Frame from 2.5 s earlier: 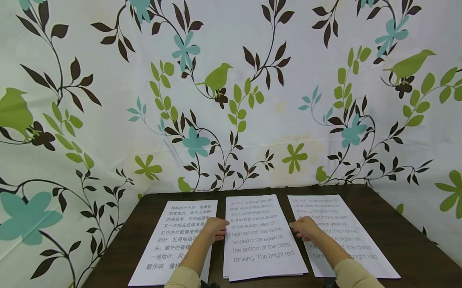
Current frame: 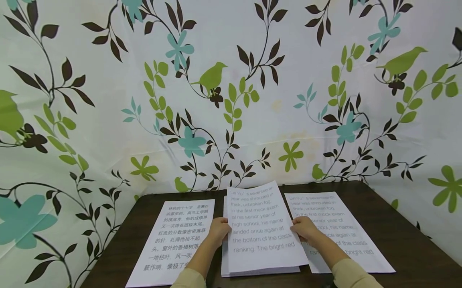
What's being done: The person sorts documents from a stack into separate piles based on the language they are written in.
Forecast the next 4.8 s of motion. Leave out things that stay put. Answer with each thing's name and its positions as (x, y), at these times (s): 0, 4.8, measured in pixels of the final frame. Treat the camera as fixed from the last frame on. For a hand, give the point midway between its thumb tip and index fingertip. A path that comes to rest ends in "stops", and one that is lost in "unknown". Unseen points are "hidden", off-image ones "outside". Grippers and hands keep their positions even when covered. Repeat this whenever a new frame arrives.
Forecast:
English text sheet: (261, 226) (332, 230)
left hand: (228, 229) (300, 228)
right hand: (291, 232) (373, 234)

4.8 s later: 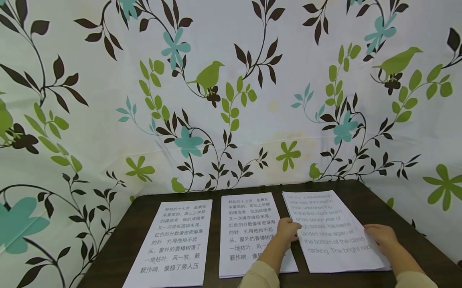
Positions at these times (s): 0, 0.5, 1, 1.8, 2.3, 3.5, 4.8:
left hand: (298, 228) (291, 222) (276, 213) (243, 203) (224, 208) (218, 225) (220, 230)
right hand: (370, 233) (374, 226) (362, 210) (322, 194) (298, 200) (283, 230) (281, 229)

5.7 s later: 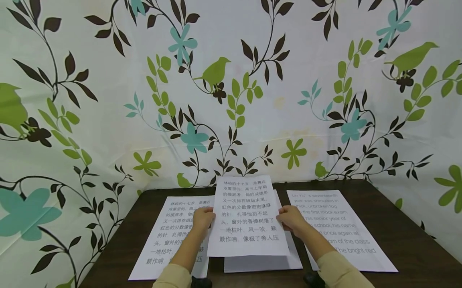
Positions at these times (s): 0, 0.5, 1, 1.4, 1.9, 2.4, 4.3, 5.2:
Chinese text sheet: (246, 214) (231, 206) (214, 202) (200, 201) (181, 205) (176, 214) (183, 234) (182, 234)
left hand: (211, 215) (197, 206) (179, 203) (163, 201) (143, 206) (139, 213) (145, 225) (165, 210)
right hand: (276, 220) (262, 211) (244, 205) (229, 204) (212, 211) (204, 220) (213, 234) (235, 214)

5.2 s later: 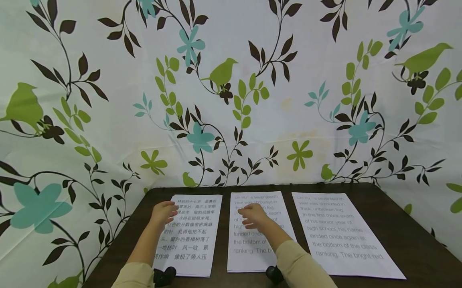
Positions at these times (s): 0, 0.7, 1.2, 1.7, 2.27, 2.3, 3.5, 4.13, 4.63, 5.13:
English text sheet: (262, 230) (262, 230) (262, 230) (262, 230) (262, 230) (262, 230) (265, 229) (265, 227) (274, 217) (292, 207)
left hand: (171, 208) (200, 204) (217, 205) (225, 213) (227, 222) (227, 222) (229, 221) (232, 229) (239, 217) (255, 206)
right hand: (240, 214) (266, 205) (278, 203) (286, 211) (288, 221) (288, 221) (290, 222) (294, 227) (305, 216) (324, 206)

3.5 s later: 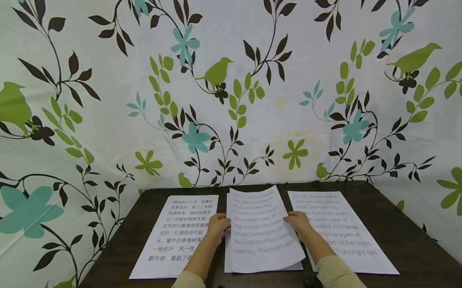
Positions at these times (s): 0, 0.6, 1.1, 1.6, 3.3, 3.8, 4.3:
English text sheet: (262, 228) (262, 227) (271, 216) (289, 206) (339, 211) (340, 216) (339, 223)
left hand: (226, 221) (228, 230) (235, 217) (252, 205) (303, 209) (304, 215) (304, 224)
right hand: (287, 221) (290, 226) (301, 215) (320, 205) (377, 210) unknown

